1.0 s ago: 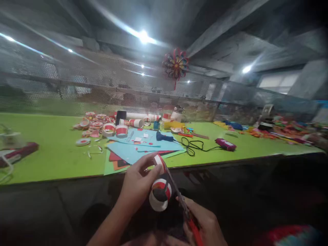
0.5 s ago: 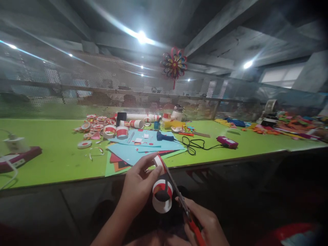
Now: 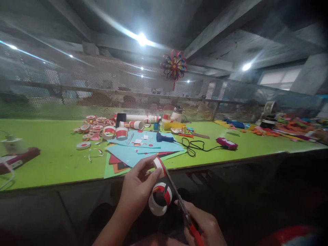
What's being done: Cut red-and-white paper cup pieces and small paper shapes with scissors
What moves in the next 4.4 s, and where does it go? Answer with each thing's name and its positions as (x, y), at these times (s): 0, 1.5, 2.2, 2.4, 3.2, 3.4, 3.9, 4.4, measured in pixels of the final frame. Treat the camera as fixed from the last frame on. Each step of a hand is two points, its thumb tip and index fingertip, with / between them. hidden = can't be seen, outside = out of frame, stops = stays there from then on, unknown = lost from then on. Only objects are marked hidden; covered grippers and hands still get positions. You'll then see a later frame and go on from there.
red-and-white paper cup wall ring: (160, 198) (156, 202) (157, 207) (154, 205) (157, 202) (157, 204) (159, 207) hidden
left hand: (162, 168)/(158, 157) (161, 169)/(158, 158) (162, 172)/(159, 159) (160, 171)/(157, 159) (161, 172)/(158, 160) (163, 175)/(159, 162) (163, 176)/(160, 163) (160, 177)/(157, 163)
right hand: (183, 224)/(173, 215) (181, 225)/(170, 212) (182, 224)/(173, 213) (184, 224)/(175, 209) (187, 224)/(177, 199) (186, 224)/(177, 199) (186, 226)/(177, 200) (189, 218)/(179, 212)

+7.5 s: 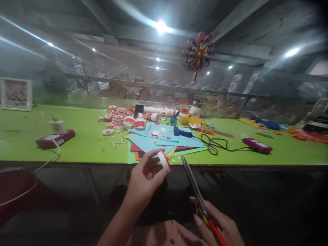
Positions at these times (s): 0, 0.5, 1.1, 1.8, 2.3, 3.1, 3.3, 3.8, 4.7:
red-and-yellow-handled scissors: (201, 205) (197, 202) (203, 208) (203, 208) (203, 204) (203, 203) (204, 204) (206, 203) (209, 204)
red-and-white paper cup base: (164, 161) (165, 162) (169, 166) (168, 167) (167, 166) stops
left hand: (169, 167)/(163, 152) (165, 162)/(163, 151) (173, 166)/(169, 154) stops
right hand: (196, 215)/(189, 202) (198, 225)/(190, 197) (212, 228)/(198, 198) (213, 227)/(198, 197) (216, 228)/(198, 195) (212, 223)/(197, 190) (216, 224)/(197, 192) (211, 229)/(199, 193) (216, 231)/(204, 194)

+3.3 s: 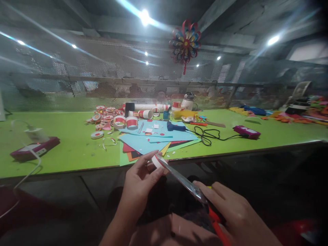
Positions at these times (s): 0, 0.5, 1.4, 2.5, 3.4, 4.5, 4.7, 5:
red-and-yellow-handled scissors: (200, 196) (202, 195) (205, 196) (204, 198) (204, 194) (206, 196) (206, 198) (208, 193)
right hand: (214, 214)/(193, 186) (209, 220)/(195, 187) (214, 221)/(199, 187) (217, 221)/(198, 189) (215, 217)/(196, 187) (218, 220)/(198, 189) (209, 218)/(198, 194) (216, 210)/(198, 188)

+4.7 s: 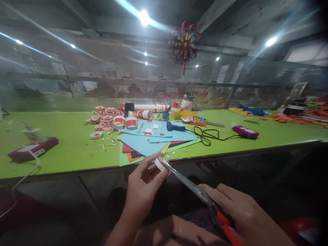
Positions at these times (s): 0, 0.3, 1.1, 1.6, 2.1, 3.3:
right hand: (208, 217)/(198, 193) (216, 209)/(197, 187) (208, 219)/(194, 189) (207, 221)/(196, 192) (211, 218)/(195, 190) (210, 217)/(195, 190)

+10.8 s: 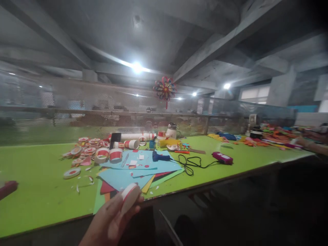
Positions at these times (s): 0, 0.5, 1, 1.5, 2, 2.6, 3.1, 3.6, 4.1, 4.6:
red-and-white paper cup base: (130, 197) (133, 199) (135, 201) (133, 208) (135, 210) (135, 210) (135, 210) (134, 211) stops

